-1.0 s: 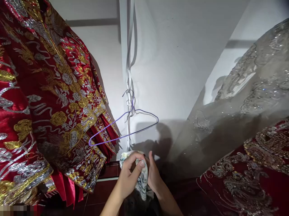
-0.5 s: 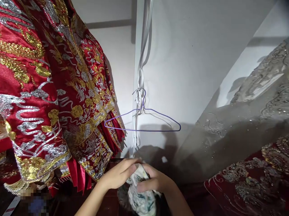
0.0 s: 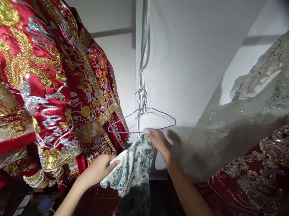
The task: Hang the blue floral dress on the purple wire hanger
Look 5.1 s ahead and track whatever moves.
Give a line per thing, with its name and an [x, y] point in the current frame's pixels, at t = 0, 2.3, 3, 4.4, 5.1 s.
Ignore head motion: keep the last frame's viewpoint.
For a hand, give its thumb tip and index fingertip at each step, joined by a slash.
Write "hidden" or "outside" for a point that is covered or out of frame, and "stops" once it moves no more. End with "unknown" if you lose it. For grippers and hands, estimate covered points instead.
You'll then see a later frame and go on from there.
blue floral dress: [133, 171] [150, 155] [135, 157] [138, 140] [143, 141]
purple wire hanger: [143, 119] [140, 120] [123, 137] [140, 114] [140, 114]
left hand: [119, 160]/[113, 168] [140, 119]/[148, 120] [121, 124]/[120, 123] [147, 151]/[139, 148] [146, 119]/[136, 119]
right hand: [148, 133]/[143, 131] [188, 169]/[183, 153] [165, 135]/[165, 140] [145, 160]/[145, 164] [151, 131]/[150, 122]

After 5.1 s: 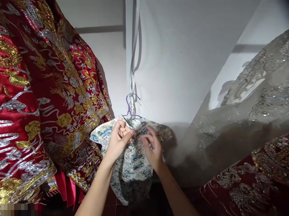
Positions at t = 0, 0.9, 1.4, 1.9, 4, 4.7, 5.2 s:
blue floral dress: [132, 156] [145, 157] [120, 170] [133, 195] [135, 166] [141, 175] [107, 209]
purple wire hanger: [131, 119] [140, 129] [146, 124] [146, 124] [131, 122] [130, 118] [113, 138]
left hand: [136, 131]/[125, 130] [125, 137]/[124, 128] [97, 154]/[95, 145] [126, 188]/[127, 172] [101, 127]/[104, 127] [123, 122]/[122, 118] [123, 142]/[125, 145]
right hand: [142, 142]/[141, 131] [199, 142]/[193, 144] [147, 152]/[144, 151] [127, 164]/[129, 169] [184, 127]/[166, 129] [163, 141]/[158, 137] [141, 172]/[130, 150]

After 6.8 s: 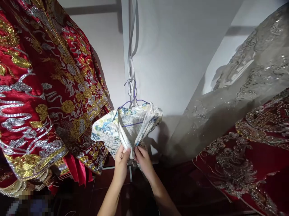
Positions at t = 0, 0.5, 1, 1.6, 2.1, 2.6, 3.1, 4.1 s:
blue floral dress: [126, 133] [127, 135] [132, 131] [135, 130] [139, 131] [141, 151] [138, 154] [140, 137]
purple wire hanger: [132, 110] [132, 110] [132, 110] [132, 110] [132, 110] [132, 110] [132, 110] [141, 106]
left hand: [130, 147]/[129, 141] [134, 154]/[132, 146] [141, 145]/[139, 149] [113, 105]/[115, 108] [102, 127]/[107, 131] [133, 130]/[131, 140] [131, 157]/[132, 158] [116, 112]/[120, 111]
right hand: [134, 147]/[134, 154] [133, 151]/[134, 161] [144, 106]/[142, 113] [132, 120]/[132, 128] [130, 133]/[130, 140] [133, 151]/[133, 141] [140, 129]/[136, 125] [168, 115]/[172, 107]

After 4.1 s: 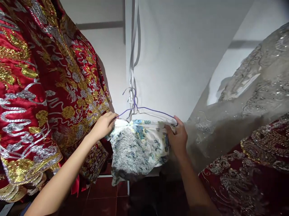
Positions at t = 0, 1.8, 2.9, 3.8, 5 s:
blue floral dress: [138, 147] [133, 182] [130, 150] [133, 141] [131, 153]
purple wire hanger: [141, 114] [123, 144] [129, 107] [127, 116] [127, 116]
left hand: [115, 120]/[119, 118] [130, 134]/[131, 127] [127, 145]/[124, 131] [132, 157]/[137, 155] [130, 125]/[128, 126]
right hand: [168, 126]/[173, 117] [153, 189]/[146, 181] [165, 114]/[162, 118] [139, 162]/[141, 156] [140, 132]/[139, 121]

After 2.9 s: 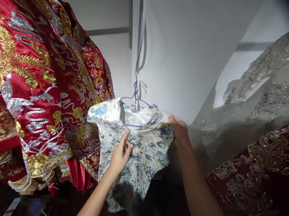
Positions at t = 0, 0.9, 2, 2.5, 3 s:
blue floral dress: [135, 150] [137, 142] [136, 153] [137, 147] [144, 148]
purple wire hanger: [135, 110] [134, 117] [134, 117] [134, 117] [139, 120]
left hand: [132, 145]/[129, 132] [136, 157]/[141, 156] [135, 127]/[134, 128] [136, 135]/[136, 137] [127, 123]/[123, 116]
right hand: [169, 116]/[167, 120] [143, 163]/[145, 157] [145, 134]/[144, 123] [139, 122]/[138, 125] [188, 125]/[185, 129]

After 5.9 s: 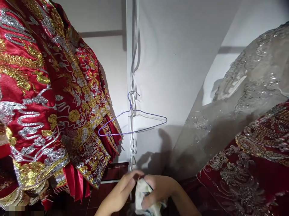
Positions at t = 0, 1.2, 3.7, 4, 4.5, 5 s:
blue floral dress: [147, 197] [131, 154] [132, 137] [131, 148] [124, 151] [139, 150]
purple wire hanger: [133, 121] [141, 122] [141, 109] [136, 119] stops
left hand: [136, 181]/[141, 173] [117, 131]/[120, 126] [116, 139]/[119, 136] [122, 155]/[118, 150] [122, 163]/[112, 156] [141, 166]/[140, 171]

